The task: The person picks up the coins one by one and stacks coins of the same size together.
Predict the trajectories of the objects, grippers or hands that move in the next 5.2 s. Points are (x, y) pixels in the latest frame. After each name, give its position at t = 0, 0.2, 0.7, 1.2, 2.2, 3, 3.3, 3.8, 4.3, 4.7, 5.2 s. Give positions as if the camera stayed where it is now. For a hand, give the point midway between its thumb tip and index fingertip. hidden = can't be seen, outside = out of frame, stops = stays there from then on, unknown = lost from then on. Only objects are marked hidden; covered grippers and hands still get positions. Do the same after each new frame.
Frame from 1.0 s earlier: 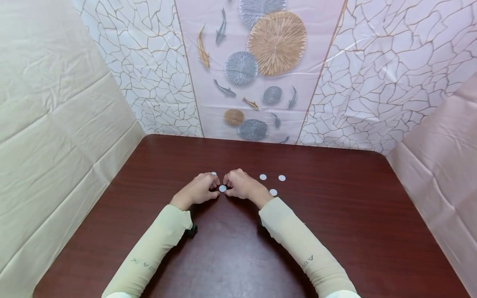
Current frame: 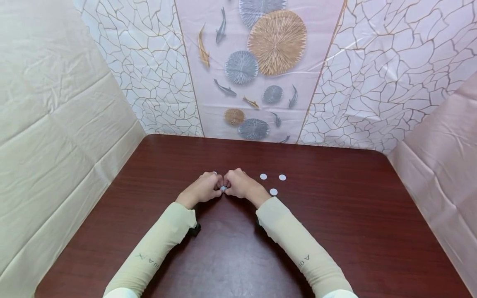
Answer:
large silver coin: (223, 189) (224, 190) (227, 195) (232, 201) stops
large silver coin: (274, 192) (274, 192) (274, 192) (274, 192) (274, 192) (274, 192) (274, 192) (271, 191) (272, 190) (270, 189) (260, 191)
left hand: (227, 189) (227, 191) (231, 195) (235, 201) stops
right hand: (230, 190) (231, 191) (235, 196) (239, 202) (269, 193) (278, 191) (277, 192) (277, 192) (281, 190) (275, 191) (265, 192)

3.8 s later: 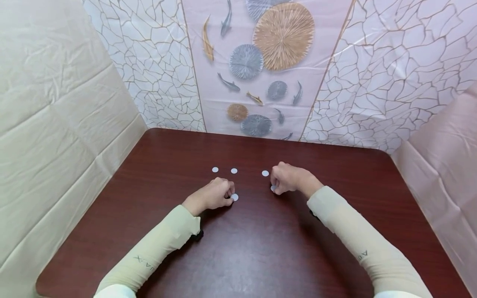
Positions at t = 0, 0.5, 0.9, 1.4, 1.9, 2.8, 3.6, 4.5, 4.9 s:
large silver coin: (274, 189) (274, 188) (272, 186) (262, 188) (248, 190) (237, 196) stops
right hand: (280, 190) (283, 188) (277, 188) (268, 189) (254, 191) (243, 196) stops

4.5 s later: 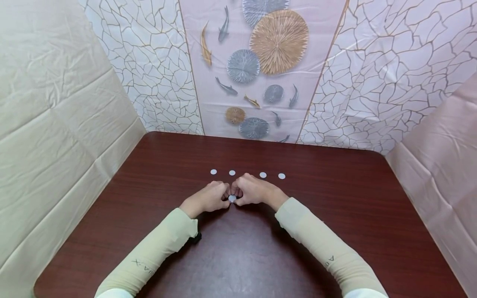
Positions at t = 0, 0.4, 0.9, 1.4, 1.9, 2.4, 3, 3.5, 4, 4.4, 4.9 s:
right hand: (239, 199) (239, 199) (240, 199) (240, 200) (244, 195) (258, 182) (267, 175) stops

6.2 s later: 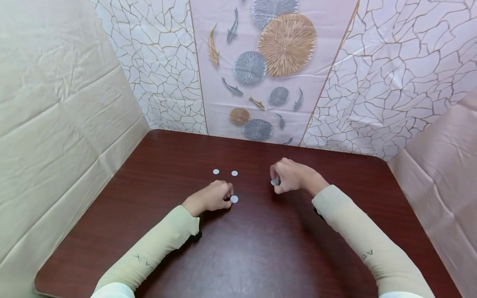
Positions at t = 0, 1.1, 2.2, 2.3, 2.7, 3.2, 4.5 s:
small silver coin: (275, 182) (295, 205) stops
left hand: (236, 199) (236, 199) (238, 183) (241, 180) (260, 172) (277, 171) (288, 179)
right hand: (280, 183) (300, 206) stops

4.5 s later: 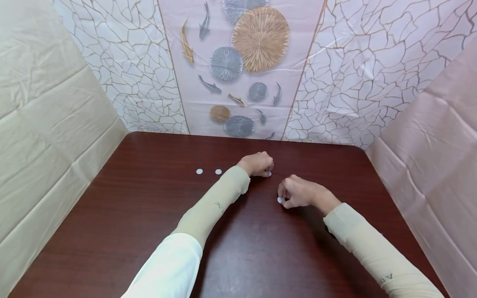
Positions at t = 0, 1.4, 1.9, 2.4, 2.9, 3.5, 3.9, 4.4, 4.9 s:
small silver coin: (268, 174) (273, 179) (269, 184) (272, 192) (277, 195) (280, 199) stops
left hand: (271, 174) (275, 180) (271, 185) (275, 193) (280, 198) stops

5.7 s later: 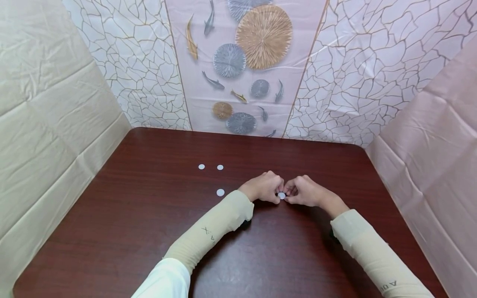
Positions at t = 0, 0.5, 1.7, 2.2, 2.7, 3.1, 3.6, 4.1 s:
left hand: (283, 195) (283, 196) (231, 167) (208, 163) (207, 165) (208, 165) (206, 168) (206, 168)

